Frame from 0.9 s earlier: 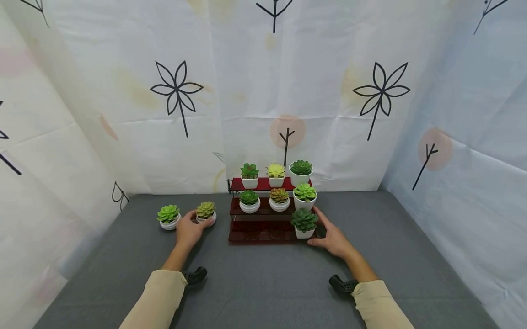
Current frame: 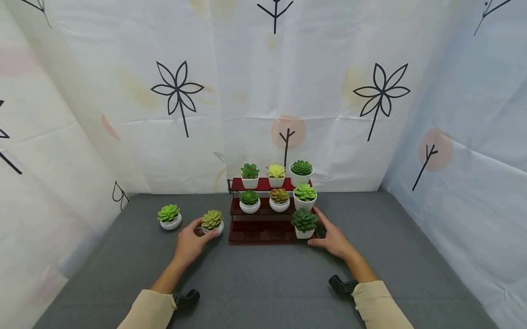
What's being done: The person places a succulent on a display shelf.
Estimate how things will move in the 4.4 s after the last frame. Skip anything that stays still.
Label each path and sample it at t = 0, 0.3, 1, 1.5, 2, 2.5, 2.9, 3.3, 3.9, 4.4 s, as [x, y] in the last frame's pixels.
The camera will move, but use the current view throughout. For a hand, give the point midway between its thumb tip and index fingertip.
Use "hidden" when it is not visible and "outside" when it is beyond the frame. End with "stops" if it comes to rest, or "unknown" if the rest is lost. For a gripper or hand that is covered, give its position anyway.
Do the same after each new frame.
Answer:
yellow-green succulent in a round white pot: [212, 223] [218, 226] [229, 227] [239, 228] [252, 228] [264, 228] [272, 227] [275, 226] stops
left hand: [209, 225] [216, 227] [226, 230] [236, 231] [250, 231] [261, 231] [269, 230] [272, 229] [273, 228] [261, 228]

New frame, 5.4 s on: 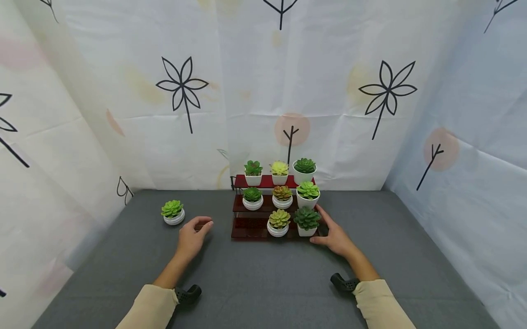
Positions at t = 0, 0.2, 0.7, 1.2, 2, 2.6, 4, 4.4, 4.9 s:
bright green succulent in a round white pot: [173, 212] [173, 212] [173, 212] [173, 212] [173, 212] [173, 213] [192, 221] [199, 222] [207, 224]
left hand: [209, 222] [200, 223] [177, 225] [163, 223] [167, 216] [168, 217] [188, 224] [195, 224] [202, 226]

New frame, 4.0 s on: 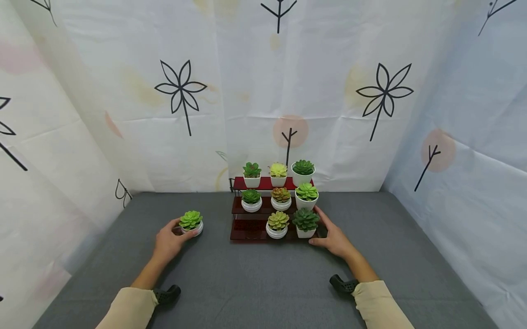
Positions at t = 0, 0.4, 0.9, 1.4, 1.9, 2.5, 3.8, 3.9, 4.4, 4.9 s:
bright green succulent in a round white pot: [191, 223] [198, 224] [206, 226] [217, 227] [229, 227] [240, 226] [248, 224] stops
left hand: [187, 226] [194, 227] [201, 228] [213, 230] [225, 230] [237, 228] [245, 227] stops

